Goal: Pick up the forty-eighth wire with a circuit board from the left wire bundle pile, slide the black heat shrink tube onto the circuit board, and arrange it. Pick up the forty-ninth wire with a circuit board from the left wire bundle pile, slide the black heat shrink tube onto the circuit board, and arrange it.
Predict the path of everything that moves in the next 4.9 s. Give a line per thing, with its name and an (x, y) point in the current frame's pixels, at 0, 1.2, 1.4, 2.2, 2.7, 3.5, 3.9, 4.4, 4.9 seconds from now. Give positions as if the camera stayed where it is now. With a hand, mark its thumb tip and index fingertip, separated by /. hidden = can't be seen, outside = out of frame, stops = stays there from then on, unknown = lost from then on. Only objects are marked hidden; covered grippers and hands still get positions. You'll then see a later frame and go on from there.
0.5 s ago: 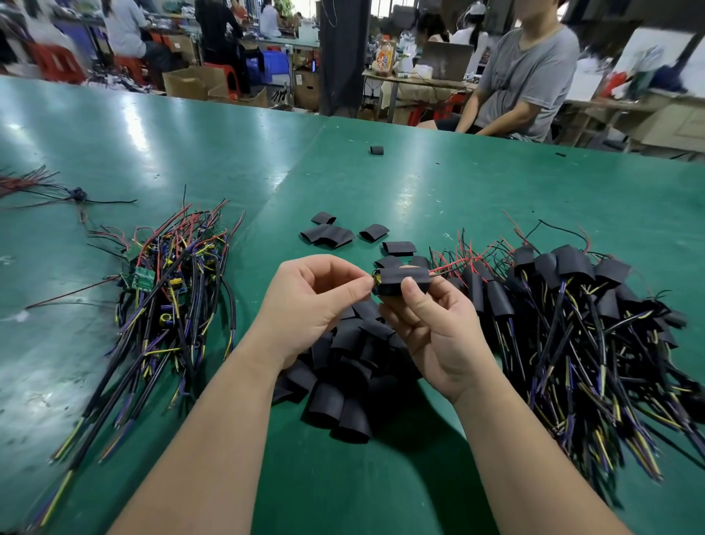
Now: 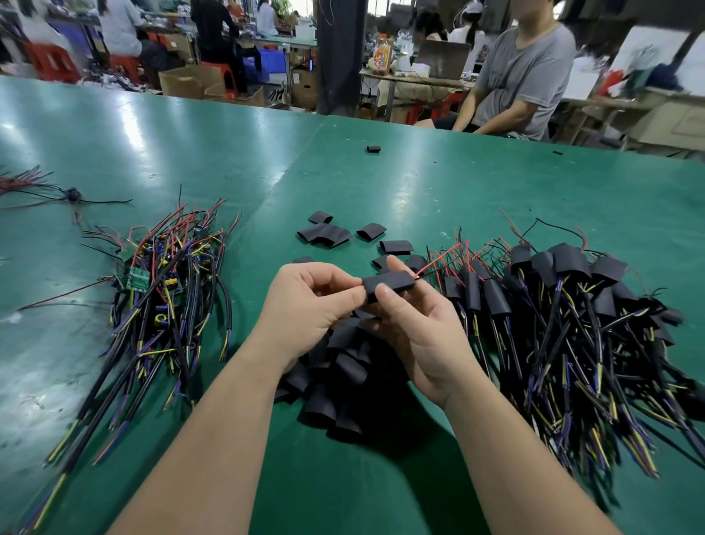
wire with circuit board: (380, 286) hidden hidden hidden hidden (487, 316) stops
black heat shrink tube: (389, 283) hidden hidden hidden hidden (485, 313) stops
wire with circuit board: hidden hidden hidden hidden hidden (332, 277) (364, 287) (368, 287) (353, 275)
left hand: (369, 291)/(366, 293) (247, 287)/(275, 265) (259, 301)/(271, 294) (264, 288)/(240, 275) (248, 303)/(236, 283) (266, 325)/(312, 307) (342, 285)/(351, 279) (348, 297)/(352, 311) (342, 290)/(341, 289)
right hand: (380, 289)/(382, 255) (448, 297)/(434, 290) (448, 298)/(435, 296) (438, 300)/(429, 299) (435, 302)/(426, 303) (369, 319)/(360, 307) (387, 294)/(388, 283) (383, 291)/(385, 284) (345, 316)/(363, 294)

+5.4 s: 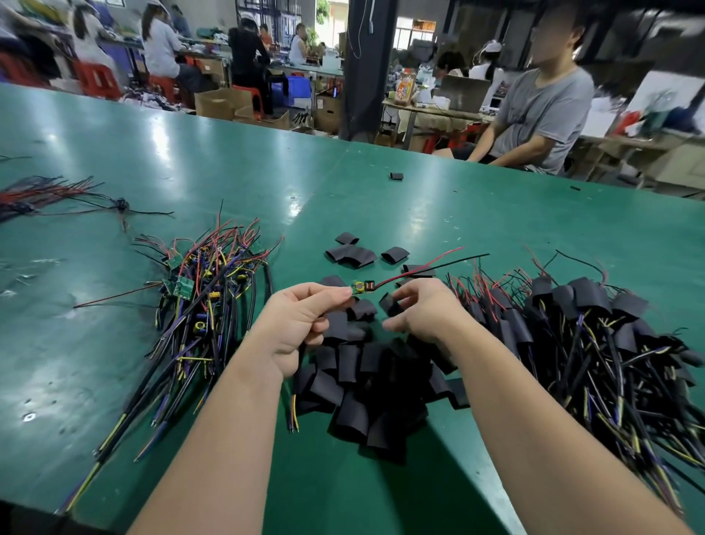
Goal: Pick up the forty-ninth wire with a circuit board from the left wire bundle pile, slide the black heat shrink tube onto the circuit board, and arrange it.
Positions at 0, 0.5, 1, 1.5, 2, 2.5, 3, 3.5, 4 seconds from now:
wire with circuit board: (362, 287) (352, 281) (374, 298) (381, 303) (395, 308) (399, 317) (396, 319) (434, 296) (532, 293)
black heat shrink tube: (391, 304) (522, 285) (510, 285) (465, 296) (434, 306) (418, 317) (402, 319) (440, 288) (531, 287)
left hand: (351, 291)/(340, 305) (338, 291)/(329, 294) (364, 310)/(343, 309) (371, 322)/(358, 315) (381, 323)/(374, 316) (381, 334)/(378, 330) (378, 321)/(383, 321) (382, 299)/(372, 303) (336, 294)/(338, 299)
right hand: (382, 328)/(389, 305) (536, 288)/(508, 269) (524, 287)/(499, 270) (458, 305)/(458, 284) (429, 317)/(438, 297) (406, 334)/(413, 307) (388, 321)/(390, 294) (444, 306)/(447, 293) (547, 293)/(538, 286)

